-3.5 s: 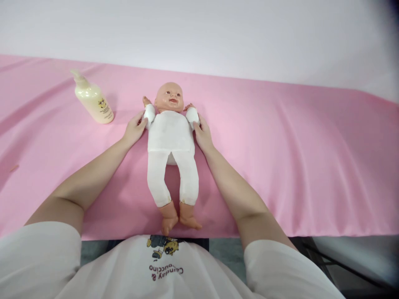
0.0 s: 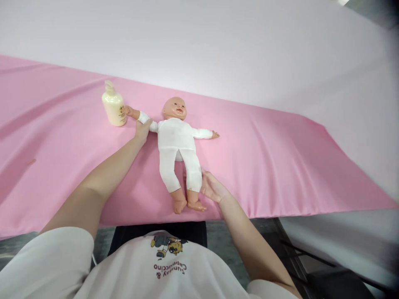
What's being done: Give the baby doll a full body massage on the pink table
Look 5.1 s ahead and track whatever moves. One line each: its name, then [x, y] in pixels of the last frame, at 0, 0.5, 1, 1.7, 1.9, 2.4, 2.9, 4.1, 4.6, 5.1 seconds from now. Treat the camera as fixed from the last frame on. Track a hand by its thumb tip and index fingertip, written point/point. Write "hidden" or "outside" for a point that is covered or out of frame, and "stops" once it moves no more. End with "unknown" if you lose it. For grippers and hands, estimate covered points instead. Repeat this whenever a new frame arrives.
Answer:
left hand: [153, 118]/[147, 120] [157, 121]/[151, 116] [169, 133]/[170, 124] [160, 123]/[155, 114] [153, 119]/[149, 115] [159, 124]/[152, 117] [170, 136]/[171, 127] [160, 124]/[154, 116] [166, 132]/[172, 126] [161, 125]/[157, 118]
right hand: [197, 170]/[190, 172] [211, 168]/[185, 164] [196, 147]/[187, 157] [213, 188]/[188, 186] [211, 196]/[191, 191] [223, 164]/[204, 173] [191, 155]/[185, 163] [231, 184]/[204, 181] [194, 148]/[187, 159] [215, 154]/[200, 166]

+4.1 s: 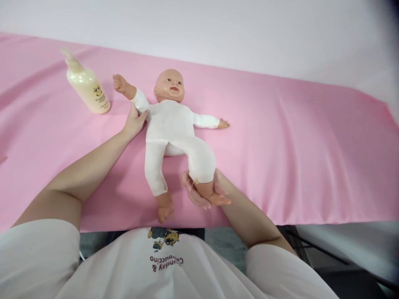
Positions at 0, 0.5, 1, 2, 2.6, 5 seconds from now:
left hand: [150, 110]/[144, 98] [157, 120]/[164, 111] [151, 111]/[148, 102] unknown
right hand: [230, 194]/[192, 191] [189, 141]/[178, 156] [212, 154]/[191, 170] [217, 172]/[187, 171] [200, 172]/[177, 176] [192, 184]/[174, 185]

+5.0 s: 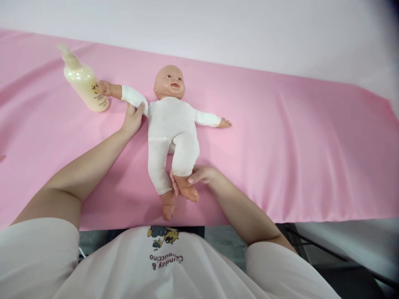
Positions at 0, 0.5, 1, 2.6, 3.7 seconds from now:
left hand: [143, 103]/[142, 99] [160, 121]/[160, 110] [155, 114]/[154, 103] [152, 110]/[152, 98] [159, 120]/[158, 108]
right hand: [191, 182]/[174, 183] [187, 147]/[177, 155] [193, 156]/[175, 166] [195, 155]/[175, 167] [200, 147]/[193, 165]

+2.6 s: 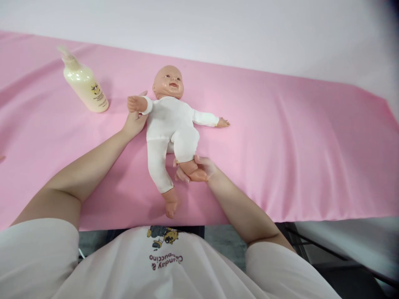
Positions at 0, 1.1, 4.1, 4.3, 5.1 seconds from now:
left hand: [152, 110]/[151, 98] [159, 121]/[158, 108] [143, 105]/[143, 101] [152, 112]/[151, 101] [150, 110]/[149, 99]
right hand: [195, 154]/[175, 167] [199, 146]/[192, 165] [224, 177]/[200, 188] [211, 165]/[193, 179] [198, 168]/[184, 180]

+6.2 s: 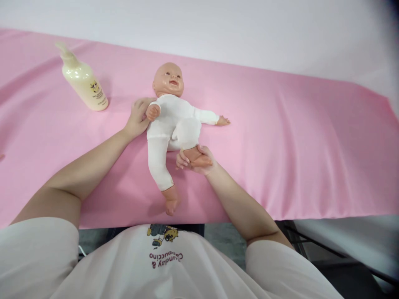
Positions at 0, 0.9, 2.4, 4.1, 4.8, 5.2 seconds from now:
left hand: [157, 115]/[156, 103] [141, 101]/[140, 95] [152, 110]/[151, 97] stops
right hand: [199, 142]/[190, 161] [199, 177]/[185, 185] [197, 165]/[184, 179] unknown

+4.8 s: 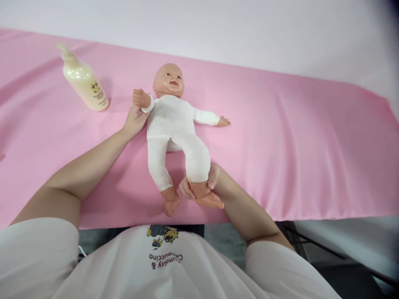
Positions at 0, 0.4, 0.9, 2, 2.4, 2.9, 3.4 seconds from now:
left hand: [152, 110]/[151, 94] [152, 110]/[151, 96] [157, 118]/[157, 104] [147, 103]/[144, 98] [155, 112]/[155, 102] [151, 107]/[150, 99] [129, 93]/[135, 98]
right hand: [207, 187]/[196, 198] [205, 186]/[195, 198] [201, 157]/[188, 169] [192, 178]/[180, 186] [198, 157]/[186, 172] [194, 162]/[178, 171] [195, 152]/[187, 153]

